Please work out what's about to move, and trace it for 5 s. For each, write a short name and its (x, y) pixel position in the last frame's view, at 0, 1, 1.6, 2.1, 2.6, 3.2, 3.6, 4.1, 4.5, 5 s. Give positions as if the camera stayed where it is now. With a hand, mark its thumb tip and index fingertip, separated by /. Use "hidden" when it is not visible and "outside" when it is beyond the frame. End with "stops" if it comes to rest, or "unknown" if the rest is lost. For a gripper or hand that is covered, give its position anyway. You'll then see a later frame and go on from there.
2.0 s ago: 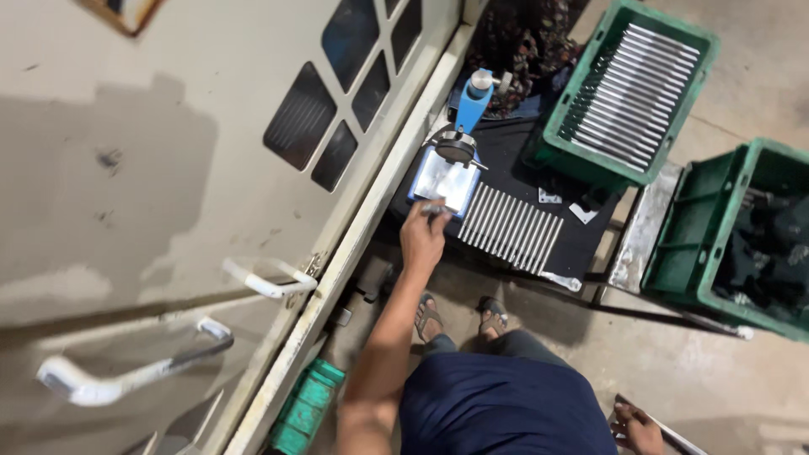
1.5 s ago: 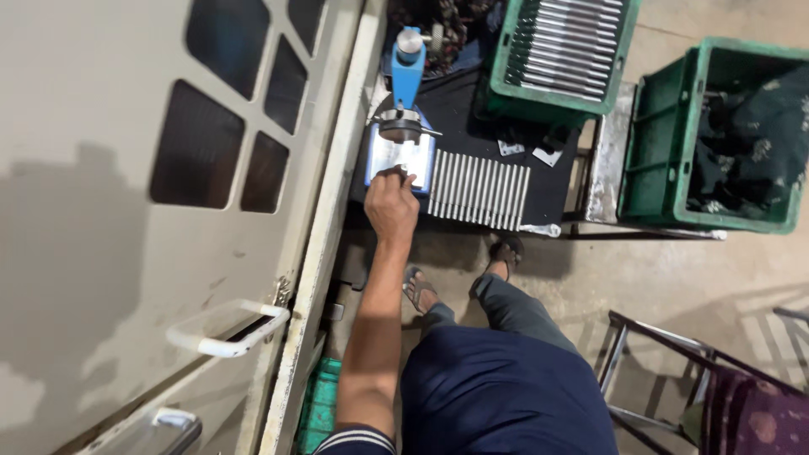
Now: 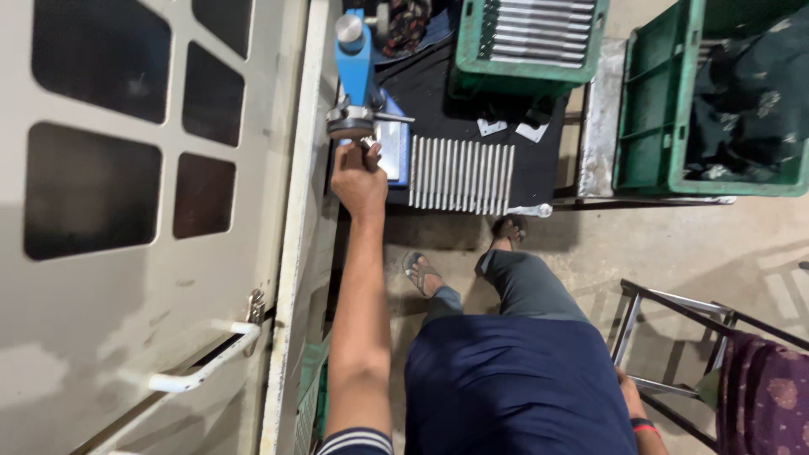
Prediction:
polished steel rod: (367, 153) (481, 10) hidden hidden hidden hidden hidden hidden hidden hidden
steel rod: (509, 179) (509, 179) (509, 179) (509, 179) (500, 219) (505, 243) (481, 269) (420, 331) outside hidden
cream sliding machine door with windows and red warning labels: (101, 190) (101, 190) (101, 190) (101, 190) (101, 190) (101, 190) (101, 190) (101, 190) (101, 190) outside
left hand: (374, 144)/(366, 150) outside (497, 62)/(472, 57) (419, 286)/(410, 277) (364, 396)/(355, 393) (339, 450)/outside outside outside outside outside
right hand: (588, 365)/(593, 351) (640, 293)/(633, 296) (637, 266)/(632, 270) (593, 272)/(596, 261) (501, 227)/(510, 220) (504, 225)/(501, 229) (464, 280)/(471, 276) (412, 354)/(409, 340) outside outside

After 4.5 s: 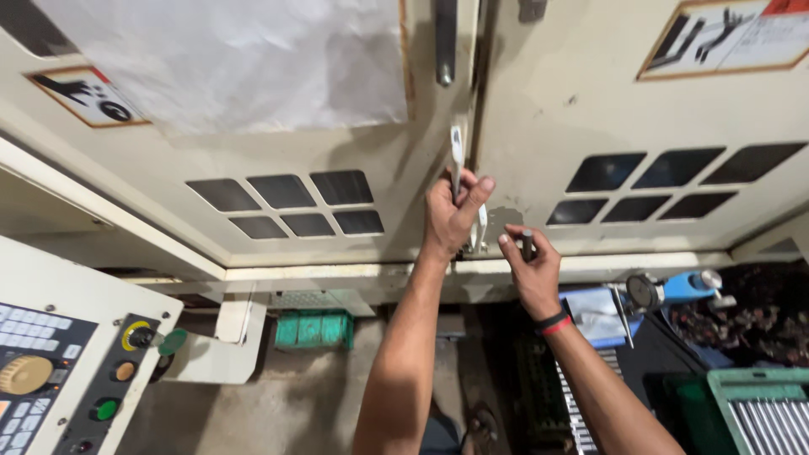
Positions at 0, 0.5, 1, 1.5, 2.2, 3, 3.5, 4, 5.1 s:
cream sliding machine door with taped sheets and latch lever: (278, 101) (217, 19) (201, 6) (211, 4) (209, 1) (207, 4) outside (200, 2) (208, 3)
cream sliding machine door with windows and red warning labels: (651, 107) (651, 48) (662, 55) (664, 71) (670, 61) (669, 62) (670, 61) (672, 59) (656, 58)
left hand: (489, 182)/(475, 199) (481, 185)/(467, 184) (469, 192)/(458, 180) (468, 194)/(459, 183) (469, 196)/(463, 180) (466, 195)/(460, 177) (464, 195)/(459, 174) (463, 194)/(456, 175) (466, 193)/(454, 182)
right hand: (504, 239)/(507, 233) (460, 232)/(458, 227) (452, 253)/(462, 234) (455, 266)/(462, 239) (451, 265)/(465, 235) (452, 264)/(465, 234) (455, 265)/(466, 233) (453, 263)/(467, 232) (449, 263)/(462, 240)

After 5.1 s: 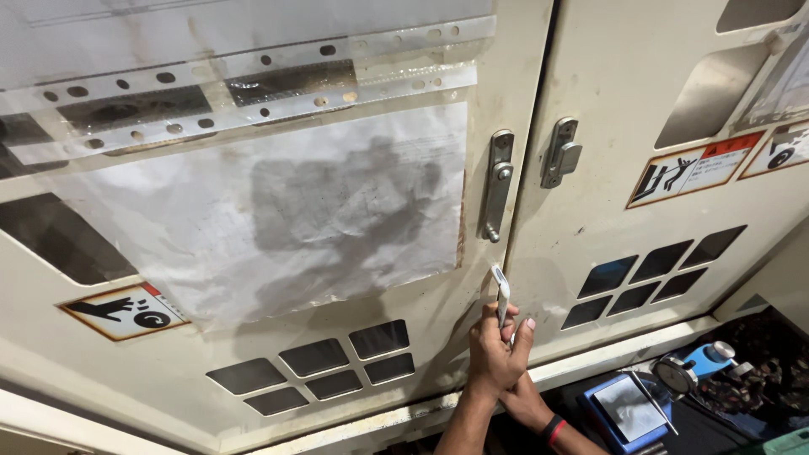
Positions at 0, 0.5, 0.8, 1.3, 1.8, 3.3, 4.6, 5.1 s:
cream sliding machine door with taped sheets and latch lever: (284, 209) (290, 207) (293, 206) (292, 207) (291, 207) (304, 210) (306, 209) (298, 216)
cream sliding machine door with windows and red warning labels: (638, 187) (639, 185) (640, 184) (635, 186) (635, 189) (620, 187) stops
right hand: (490, 384)/(493, 356) (490, 380)/(488, 371) (489, 379)/(487, 368) (488, 381)/(487, 367) (488, 382)/(489, 365) (482, 377)/(484, 348) (473, 381)/(475, 349) (480, 386)/(477, 357)

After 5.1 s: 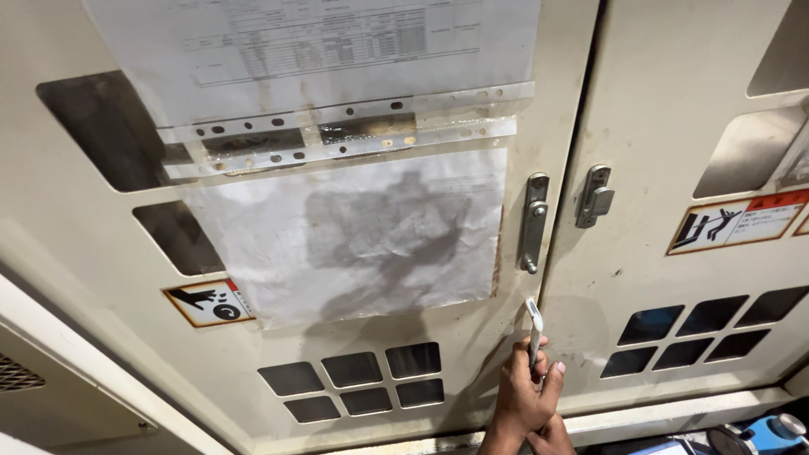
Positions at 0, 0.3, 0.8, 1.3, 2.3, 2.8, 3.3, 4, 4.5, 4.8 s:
cream sliding machine door with windows and red warning labels: (680, 234) (683, 234) (680, 235) (682, 236) (680, 235) (677, 234) (664, 230) (642, 212) (661, 224) (680, 231)
left hand: (558, 365)/(545, 341) (559, 365)/(545, 342) (557, 365)/(544, 342) (557, 365)/(545, 341) (557, 365)/(543, 342) (557, 365)/(542, 342) (554, 357)/(538, 338) (566, 348)/(547, 331) (564, 366)/(543, 340) (564, 376)/(547, 346)
right hand: (515, 422)/(514, 391) (515, 420)/(518, 390) (516, 423)/(516, 399) (519, 424)/(518, 395) (516, 421)/(517, 392) (515, 422)/(516, 394) (523, 426)/(521, 396) (532, 419)/(526, 380) (521, 426)/(523, 392) (520, 429)/(525, 395)

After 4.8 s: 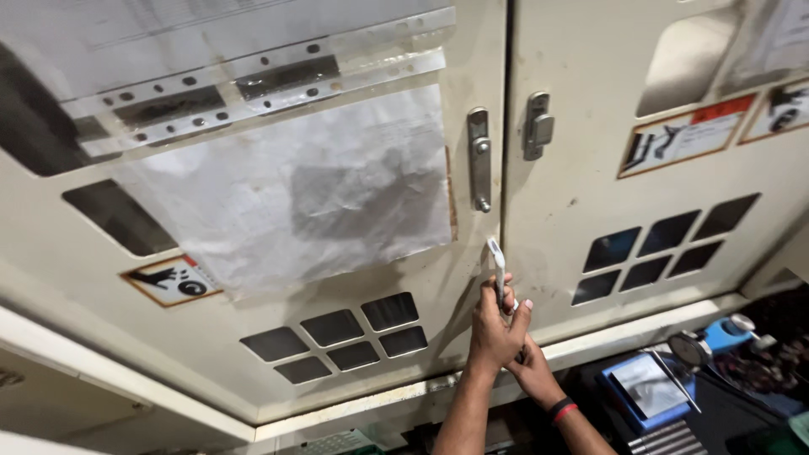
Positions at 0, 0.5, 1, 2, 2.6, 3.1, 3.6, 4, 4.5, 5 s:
cream sliding machine door with taped sheets and latch lever: (303, 187) (316, 183) (307, 191) (298, 199) (299, 197) (302, 177) (293, 187) (309, 192) (311, 202) (318, 203)
cream sliding machine door with windows and red warning labels: (629, 154) (657, 160) (635, 161) (594, 146) (606, 154) (629, 171) (625, 174) (631, 122) (613, 157) (615, 156)
left hand: (525, 304)/(509, 279) (530, 314)/(515, 286) (531, 292)/(520, 288) (533, 283)/(520, 287) (540, 289)/(520, 300) (531, 299)/(513, 299) (524, 299)/(510, 297) (528, 279)/(515, 284) (530, 291)/(514, 282) (537, 296)/(520, 283)
right hand: (497, 359)/(499, 329) (498, 360)/(508, 327) (498, 358)/(503, 325) (503, 352)/(500, 330) (500, 357)/(501, 333) (489, 354)/(497, 326) (486, 343)/(493, 316) (474, 306)/(478, 281) (500, 352)/(500, 313) (511, 361)/(506, 320)

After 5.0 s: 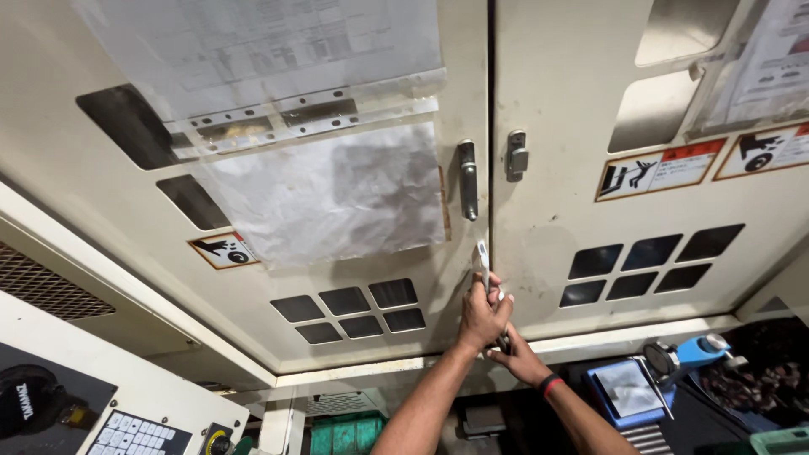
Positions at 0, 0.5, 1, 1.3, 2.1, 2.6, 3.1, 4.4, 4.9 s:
cream sliding machine door with taped sheets and latch lever: (329, 193) (327, 191) (329, 194) (323, 198) (319, 204) (311, 208) (304, 207) stops
left hand: (508, 297)/(494, 284) (505, 296)/(494, 283) (498, 296)/(489, 282) (494, 298)/(486, 283) (490, 298)/(481, 284) stops

